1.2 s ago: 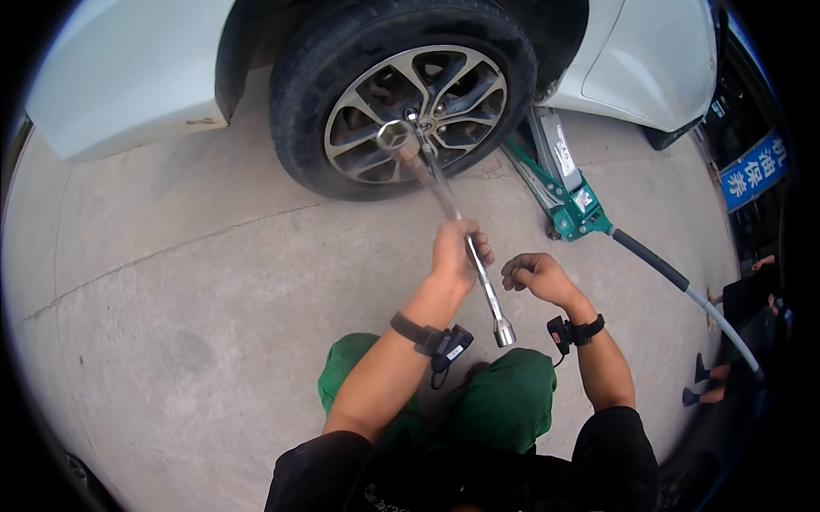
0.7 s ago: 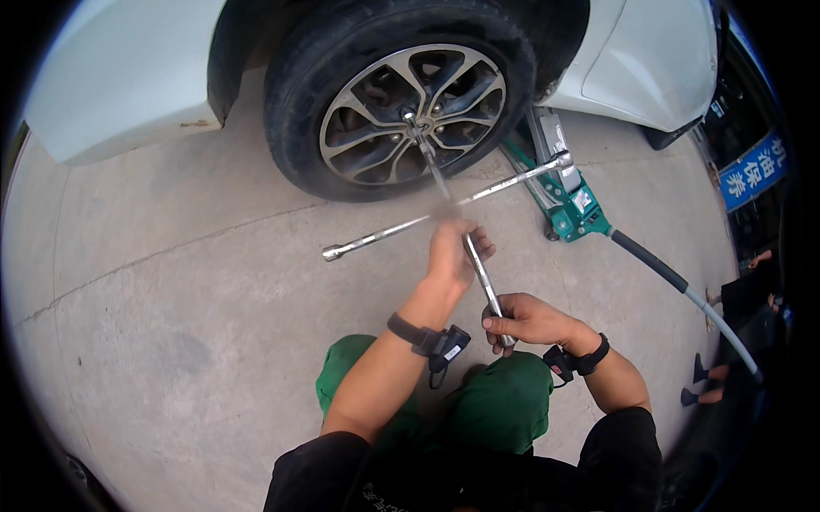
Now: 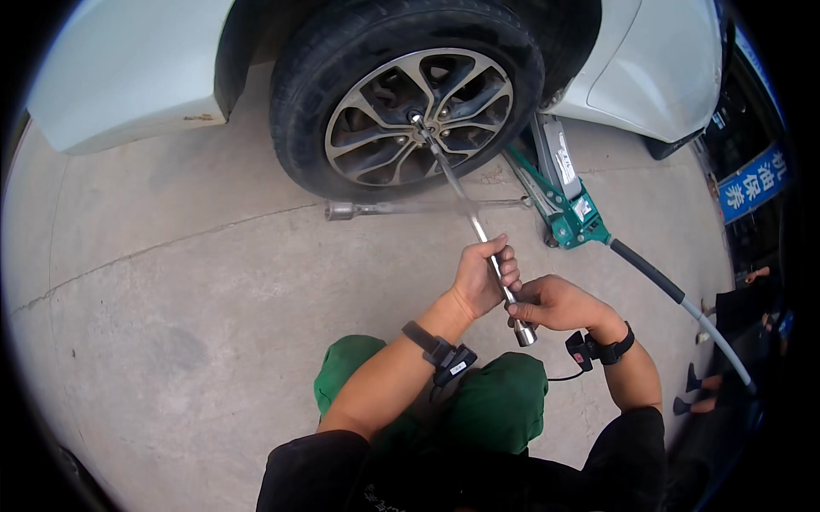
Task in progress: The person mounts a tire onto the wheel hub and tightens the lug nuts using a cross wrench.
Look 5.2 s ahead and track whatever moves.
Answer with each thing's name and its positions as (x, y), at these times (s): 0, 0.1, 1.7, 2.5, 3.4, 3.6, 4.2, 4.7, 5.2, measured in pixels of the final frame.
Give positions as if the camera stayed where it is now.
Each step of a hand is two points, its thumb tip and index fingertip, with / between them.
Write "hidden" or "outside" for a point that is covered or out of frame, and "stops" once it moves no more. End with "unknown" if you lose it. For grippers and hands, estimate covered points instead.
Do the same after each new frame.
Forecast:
chrome cross wrench: (468, 207) (469, 207) (462, 216) (448, 228) (460, 216) (459, 217) (452, 223) (438, 247) (439, 242)
left hand: (504, 234)/(505, 255) (503, 236)/(501, 256) (494, 237)/(487, 257) (480, 251)/(466, 272) (491, 238)/(479, 259) (493, 237)/(481, 258) (486, 245)/(474, 264) (467, 268)/(455, 283) (467, 263)/(454, 279)
right hand: (516, 305)/(517, 311) (532, 269)/(530, 269) (555, 167)/(554, 168) (518, 204)/(526, 210) (551, 166)/(553, 165) (553, 171)/(555, 169) (541, 180)/(546, 176) (521, 203)/(525, 198) (518, 194)/(523, 193)

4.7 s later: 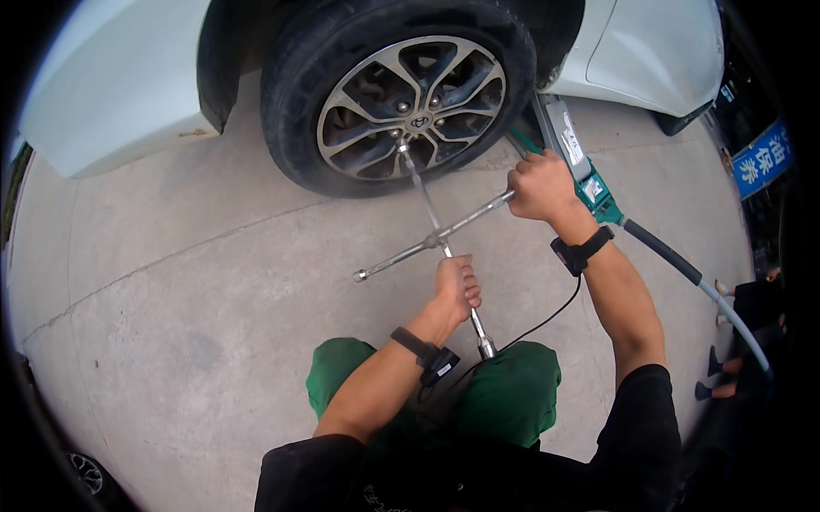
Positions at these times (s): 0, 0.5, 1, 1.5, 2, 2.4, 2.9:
chrome cross wrench: (438, 237) (437, 232) (443, 222) (441, 224) stops
left hand: (471, 257)/(458, 273) (469, 252)/(456, 268) (474, 243)/(464, 256) (465, 239)/(459, 248) (458, 233)/(457, 240) stops
right hand: (520, 187)/(524, 182) (513, 178)/(518, 176) (520, 194)/(496, 169) (509, 284)/(503, 284) (516, 278)/(510, 278) (528, 251)/(522, 242) (559, 179)/(569, 146)

